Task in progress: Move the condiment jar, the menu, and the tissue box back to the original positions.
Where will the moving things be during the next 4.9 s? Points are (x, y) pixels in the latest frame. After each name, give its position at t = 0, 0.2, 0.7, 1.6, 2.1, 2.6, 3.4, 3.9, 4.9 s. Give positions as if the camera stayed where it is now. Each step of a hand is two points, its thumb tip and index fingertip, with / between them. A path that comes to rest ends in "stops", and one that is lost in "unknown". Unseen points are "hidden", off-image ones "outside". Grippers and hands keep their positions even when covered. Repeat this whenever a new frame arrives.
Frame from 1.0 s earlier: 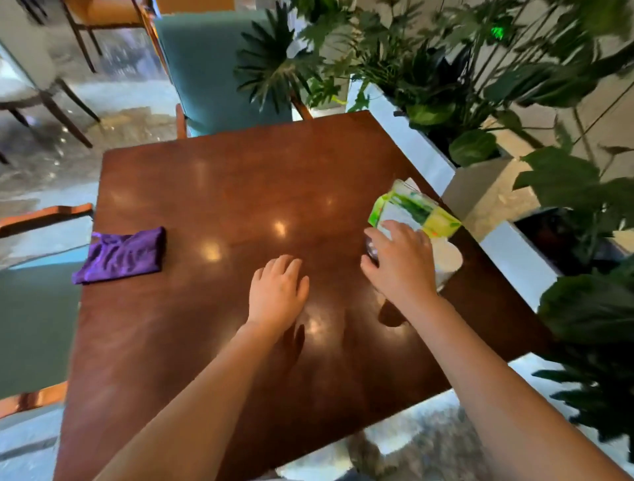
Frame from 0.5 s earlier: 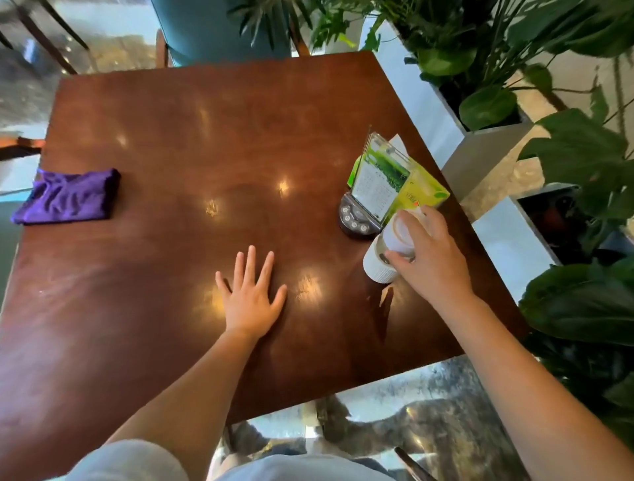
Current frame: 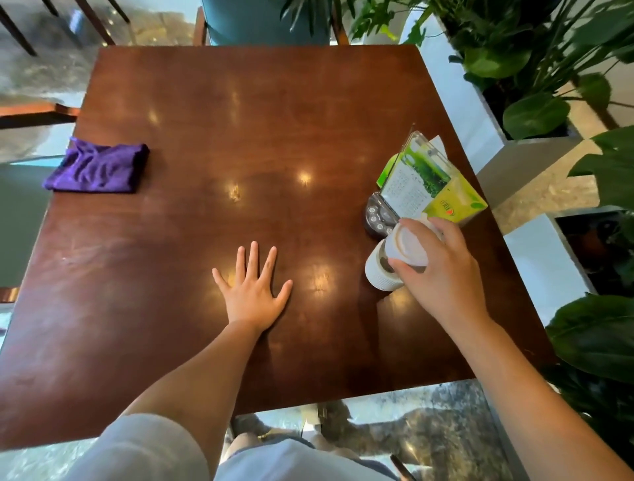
white and clear condiment jar: (398, 256) (357, 239) (230, 161) (206, 153) (211, 154) stops
acrylic menu stand with black base: (408, 186) (408, 186) (408, 186) (408, 186) (408, 186) (402, 190) (331, 167) (275, 150) (275, 147)
right hand: (388, 261)/(398, 221) (350, 241)/(356, 198) (223, 162)/(213, 128) (216, 163)/(191, 128) (242, 167)/(229, 126) (428, 166)/(421, 117) (350, 123)/(334, 113) (279, 106)/(263, 102) (319, 144)/(312, 103)

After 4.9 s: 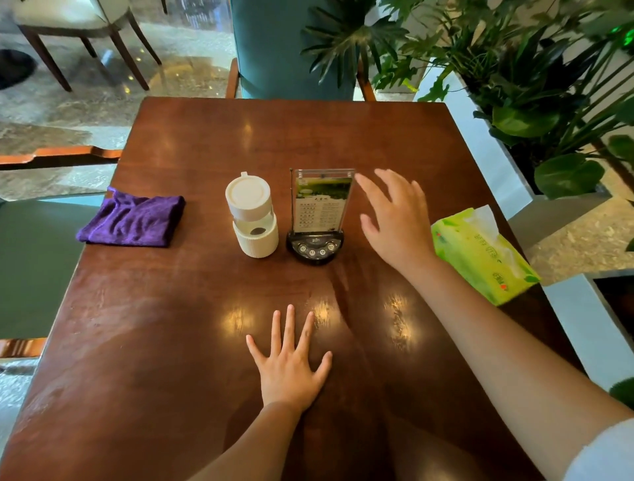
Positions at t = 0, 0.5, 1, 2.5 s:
green and yellow tissue pack: (481, 255) (476, 257) (467, 251) (393, 228)
right hand: (368, 215)/(364, 176) (454, 282)/(469, 234) (473, 277)/(467, 232) (401, 258)/(382, 217)

